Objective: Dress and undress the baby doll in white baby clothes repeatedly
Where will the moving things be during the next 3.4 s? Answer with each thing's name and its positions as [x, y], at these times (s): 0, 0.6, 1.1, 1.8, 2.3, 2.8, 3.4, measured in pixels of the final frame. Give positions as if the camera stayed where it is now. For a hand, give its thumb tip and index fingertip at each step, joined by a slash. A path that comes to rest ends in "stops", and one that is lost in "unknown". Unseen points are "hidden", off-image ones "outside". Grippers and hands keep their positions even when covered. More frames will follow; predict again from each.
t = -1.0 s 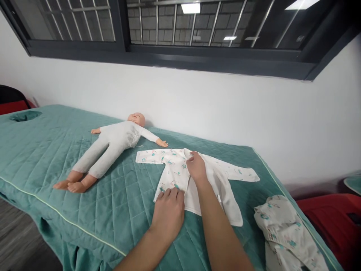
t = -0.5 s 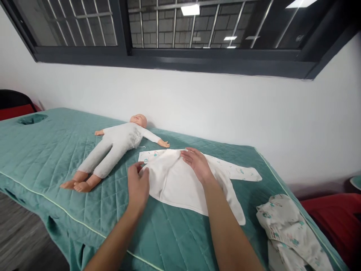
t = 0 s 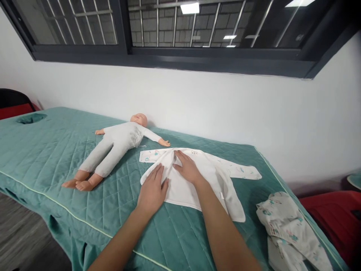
left hand: [166, 180]/[166, 167] [164, 180]/[166, 171] [190, 175]/[189, 167] [189, 160]/[188, 153] [189, 159]/[187, 149] [189, 160]/[188, 154] [192, 171]/[182, 161]
right hand: [175, 164]/[174, 152] [209, 157]/[209, 166] [204, 158]/[209, 167] [196, 164]/[200, 157] [200, 163]/[208, 155] [201, 163]/[207, 157] [199, 170]/[207, 163]

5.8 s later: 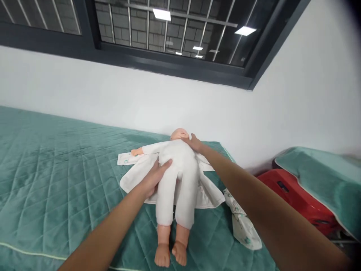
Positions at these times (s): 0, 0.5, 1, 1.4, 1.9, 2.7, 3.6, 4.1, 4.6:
baby doll with white cloth body: [179, 162] [179, 166] [175, 173] [187, 175] [191, 167] [189, 167] [180, 163] [172, 164] [172, 163]
white printed baby shirt: [200, 184] [154, 181] [151, 183] [159, 182] [159, 182] [161, 179] [156, 178] [148, 177] [147, 176]
left hand: [172, 162]/[171, 155] [156, 158]/[154, 156] [150, 155]/[152, 156] [143, 152]/[145, 154] [148, 155]/[149, 157] [155, 155]/[154, 158] [158, 147]/[159, 151] [158, 144]/[159, 148] [154, 155]/[150, 162]
right hand: [181, 136]/[192, 133] [171, 137]/[172, 134] [149, 148]/[150, 145] [158, 151]/[156, 147] [161, 155]/[161, 154] [205, 149]/[206, 146] [196, 151]/[200, 145] [187, 155]/[187, 148] [188, 154]/[188, 149]

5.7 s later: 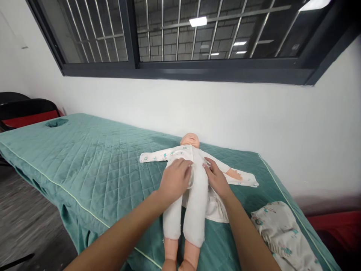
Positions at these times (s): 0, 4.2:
baby doll with white cloth body: [195, 177] [186, 181]
white printed baby shirt: [180, 157] [183, 168]
left hand: [189, 167]/[192, 165] [151, 157]/[157, 146]
right hand: [204, 164]/[204, 158] [203, 179]/[205, 167]

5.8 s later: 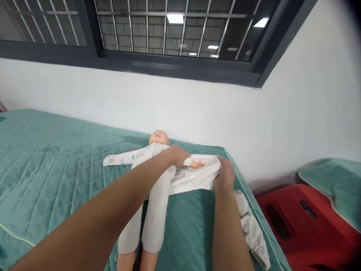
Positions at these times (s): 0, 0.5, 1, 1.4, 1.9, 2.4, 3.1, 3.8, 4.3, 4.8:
white printed baby shirt: [183, 175] [179, 173] [168, 168] [156, 170] [157, 168] [156, 171] [153, 172] stops
left hand: [188, 166]/[186, 162] [183, 167]/[185, 162] [175, 155]/[172, 155] [172, 159]/[181, 148] [162, 141]/[168, 140] [132, 170]/[135, 166] [129, 199]/[134, 180] [126, 197]/[132, 190] [119, 203]/[121, 204] [123, 177]/[128, 175]
right hand: [220, 157]/[224, 164] [208, 146]/[211, 154] [171, 163]/[170, 150] [163, 171]/[159, 156] [163, 178]/[157, 162] [164, 159]/[164, 151] [171, 207]/[177, 190] [176, 202]/[175, 195] [179, 206]/[177, 195] [186, 185]/[184, 182]

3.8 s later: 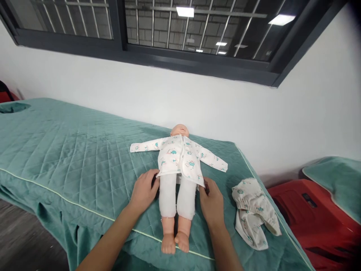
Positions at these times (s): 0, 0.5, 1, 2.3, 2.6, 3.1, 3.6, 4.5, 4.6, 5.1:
white printed baby shirt: [180, 159] [179, 159] [180, 160] [184, 151] [184, 149] [183, 146] [183, 151] [175, 160] stops
white printed baby pants: [254, 209] [254, 209] [254, 209] [254, 209] [254, 209] [254, 209] [254, 209] [228, 202] [216, 199] [165, 188]
left hand: [158, 178]/[161, 173] [152, 182]/[154, 183] [154, 161]/[157, 160] [166, 142]/[165, 142] [168, 149]/[168, 145] [173, 158]/[174, 157] [143, 147]/[144, 150] [205, 236]/[206, 213] outside/[228, 215] unknown
right hand: [201, 183]/[198, 178] [204, 186]/[201, 179] [209, 171]/[206, 168] [212, 153]/[212, 152] [215, 160]/[222, 157] [192, 167]/[191, 162] [222, 169]/[219, 171] [233, 188]/[227, 179] [225, 185]/[218, 169] unknown

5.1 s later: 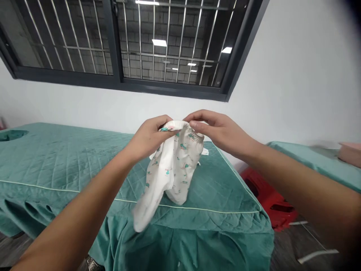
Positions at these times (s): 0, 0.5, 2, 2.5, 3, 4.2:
white printed baby pants: [172, 166] [178, 182] [177, 180] [174, 191] [175, 197] [178, 172]
left hand: [177, 129]/[173, 132] [178, 166]/[181, 159] [179, 160]/[183, 159] [182, 174]/[181, 175] [184, 181]/[186, 179] [180, 150]/[179, 151]
right hand: [192, 127]/[185, 123] [182, 135]/[185, 137] [183, 161]/[176, 158] [185, 177]/[182, 178] unknown

